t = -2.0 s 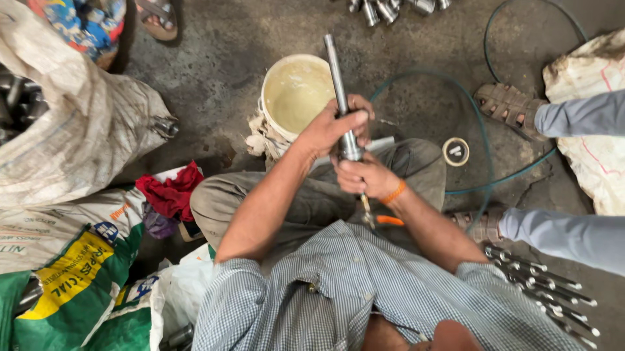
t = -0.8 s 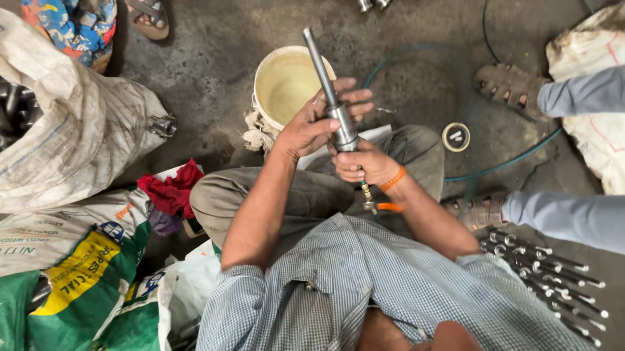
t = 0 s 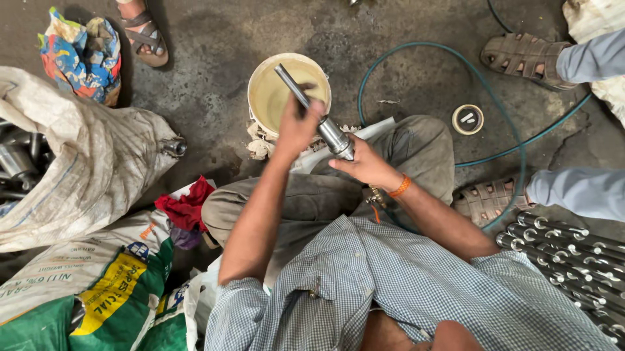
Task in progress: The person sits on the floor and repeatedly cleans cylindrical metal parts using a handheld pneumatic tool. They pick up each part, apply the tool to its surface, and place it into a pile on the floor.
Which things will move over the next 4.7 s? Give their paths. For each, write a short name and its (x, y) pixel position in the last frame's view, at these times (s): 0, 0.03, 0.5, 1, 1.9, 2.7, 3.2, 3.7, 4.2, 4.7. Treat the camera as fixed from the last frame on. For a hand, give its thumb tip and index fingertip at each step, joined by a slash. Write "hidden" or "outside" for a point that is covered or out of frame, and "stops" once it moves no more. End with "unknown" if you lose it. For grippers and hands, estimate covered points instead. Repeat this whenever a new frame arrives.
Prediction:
pneumatic tool with orange valve and hose: (350, 158) (351, 158) (360, 154) (373, 138) (387, 122) (387, 124) (390, 130) (371, 150) (345, 161) (361, 169)
steel cylinder part with shaft: (314, 111) (316, 111) (331, 105) (354, 84) hidden hidden hidden hidden hidden hidden
steel cylinder part with shaft: hidden hidden hidden hidden hidden hidden hidden (163, 272) (275, 125) (328, 114)
left hand: (327, 102)/(317, 83) (323, 97)/(316, 76) (329, 70)/(325, 70) (350, 32)/(347, 46) outside (237, 285)/(242, 285) (227, 326)/(219, 324) (177, 284)/(156, 276) (299, 126)/(305, 126) (340, 145)/(350, 106)
right hand: (329, 162)/(330, 140) (330, 163)/(330, 140) (340, 159)/(342, 144) (354, 142)/(362, 136) (375, 133)/(388, 137) (376, 130)/(383, 132) (379, 136)/(388, 138) (358, 157)/(364, 155) (337, 171)/(345, 153) (349, 175)/(348, 170)

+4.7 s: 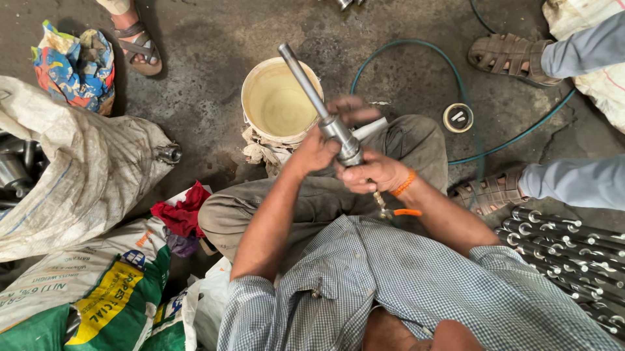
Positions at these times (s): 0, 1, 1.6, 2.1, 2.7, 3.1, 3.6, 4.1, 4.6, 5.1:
pneumatic tool with orange valve and hose: (357, 166) (353, 158) (344, 148) (340, 161) (364, 126) (377, 136) (361, 162) (339, 134) (338, 126) (336, 111)
steel cylinder part with shaft: (321, 109) (318, 103) (301, 111) (298, 116) (358, 71) (365, 82) (333, 110) (300, 105) (299, 106) (295, 102)
left hand: (335, 141)/(344, 101) (278, 101)/(265, 79) (309, 83)/(307, 67) (300, 94)/(312, 71) (382, 199)/(383, 178) (367, 162)/(361, 162) (346, 131)/(365, 146) (321, 114)/(342, 121) (319, 118)/(339, 115) (320, 114)/(336, 114)
right hand: (345, 172)/(344, 167) (333, 164)/(337, 158) (330, 157)/(339, 136) (323, 164)/(328, 153) (351, 118)/(362, 128) (363, 134)/(371, 141) (370, 162)/(362, 164) (349, 168)/(343, 132) (352, 145)/(347, 117) (356, 112)/(344, 102)

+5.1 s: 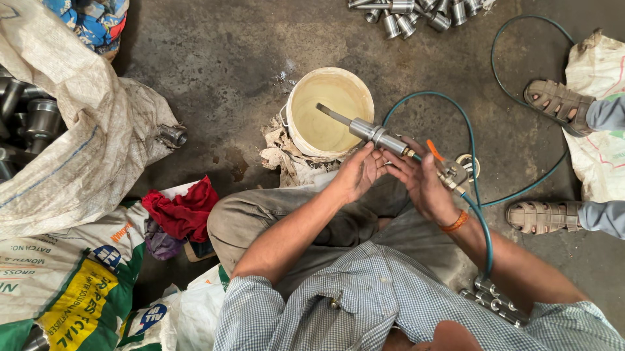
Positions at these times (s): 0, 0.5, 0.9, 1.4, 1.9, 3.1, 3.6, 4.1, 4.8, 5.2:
pneumatic tool with orange valve and hose: (394, 145) (393, 137) (383, 134) (374, 129) (368, 126) (375, 156) (359, 158) (389, 200) (375, 194) (369, 200)
steel cylinder part with shaft: (352, 124) (348, 119) (343, 119) (341, 116) (338, 116) (343, 128) (333, 105) (398, 134) (373, 132) (367, 140)
left hand: (371, 143)/(386, 147) (367, 143)/(382, 142) (360, 144)/(378, 140) (351, 141)/(374, 133) (349, 140)/(372, 130) (333, 125)/(364, 131) (336, 112)/(353, 125) (411, 142)/(418, 126) (385, 122)/(391, 128) (384, 137)/(383, 134)
right hand: (431, 156)/(402, 138) (434, 138)/(400, 131) (414, 136)/(388, 127) (395, 132)/(376, 121) (388, 130)/(372, 119) (395, 178)/(396, 140) (401, 204)/(408, 194) (394, 198)/(365, 203) (360, 188)/(363, 176) (356, 197)/(359, 184)

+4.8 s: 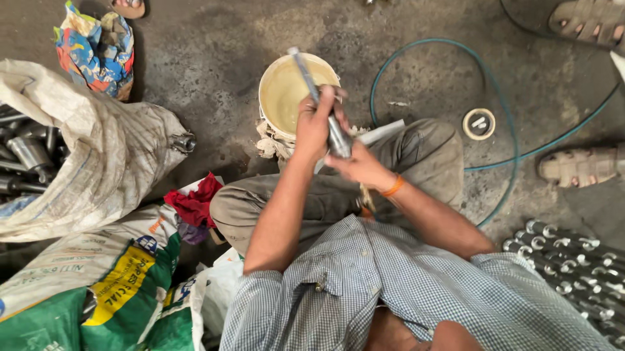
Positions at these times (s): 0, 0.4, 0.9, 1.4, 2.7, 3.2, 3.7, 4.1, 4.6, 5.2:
pneumatic tool with orange valve and hose: (348, 162) (349, 168) (351, 160) (351, 167) (376, 141) (385, 125) (387, 124) (392, 117) (386, 125) (386, 132)
steel cylinder part with shaft: (320, 103) (319, 112) (313, 120) (316, 132) (361, 62) hidden hidden hidden hidden hidden
left hand: (328, 91)/(339, 96) (332, 106)/(337, 103) (341, 135)/(325, 103) (315, 104)/(301, 101) (361, 24)/(358, 29) unknown
right hand: (331, 158)/(335, 146) (334, 167)/(340, 155) (335, 168)/(339, 148) (334, 178)/(333, 156) (365, 153)/(372, 150) (374, 135)/(375, 133) (377, 131)/(380, 132) (381, 124)/(394, 132) (376, 133)/(383, 135) (375, 142)/(381, 140)

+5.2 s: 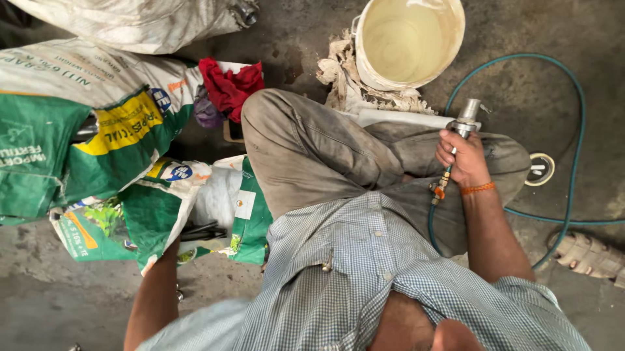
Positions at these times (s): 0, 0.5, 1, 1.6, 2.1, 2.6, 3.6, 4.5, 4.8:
pneumatic tool with orange valve and hose: (462, 130) (418, 147) (407, 151) (401, 171) (417, 145) (413, 157) (482, 137) (432, 138) (431, 129)
steel cylinder part with shaft: hidden (226, 162) (351, 112) (389, 107) (411, 79) (410, 86) (536, 80) (432, 74) (419, 76)
left hand: (179, 210)/(175, 210) (206, 166)/(203, 159) (310, 61)/(314, 64) (397, 58)/outside (372, 50)/(385, 2) (378, 59)/(381, 10) (437, 203)/(438, 189) (433, 97)/(454, 124) (426, 99)/(446, 119)
right hand: (444, 133)/(450, 135) (401, 153)/(408, 144) (391, 159)/(411, 141) (387, 177)/(386, 170) (389, 153)/(399, 137) (391, 159)/(397, 151) (466, 127)/(466, 142) (429, 163)/(448, 137) (413, 169)/(429, 129)

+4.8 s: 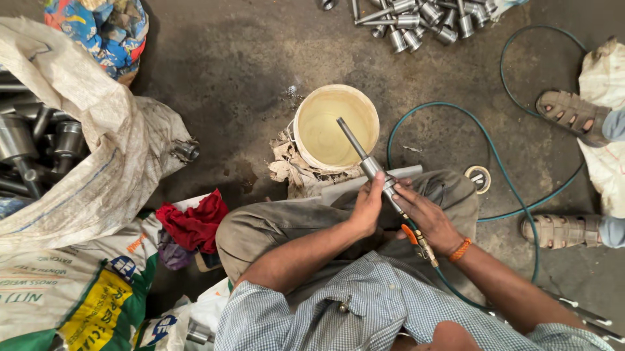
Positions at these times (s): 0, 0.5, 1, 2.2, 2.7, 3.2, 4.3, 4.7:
pneumatic tool with orange valve and hose: (394, 195) (394, 192) (396, 182) (401, 150) (387, 140) (375, 137) stops
steel cylinder part with shaft: (364, 157) (361, 155) (361, 150) (357, 133) (346, 126) (339, 128) stops
left hand: (379, 173)/(401, 181) (382, 174)/(398, 175) (379, 172)/(393, 168) (377, 164)/(385, 152) (370, 162)/(372, 141) (365, 158)/(366, 137) stops
right hand: (397, 234)/(394, 197) (401, 227)/(394, 187) (409, 214)/(400, 176) (443, 155)/(409, 147) (427, 140)/(394, 135) (406, 131)/(380, 129) stops

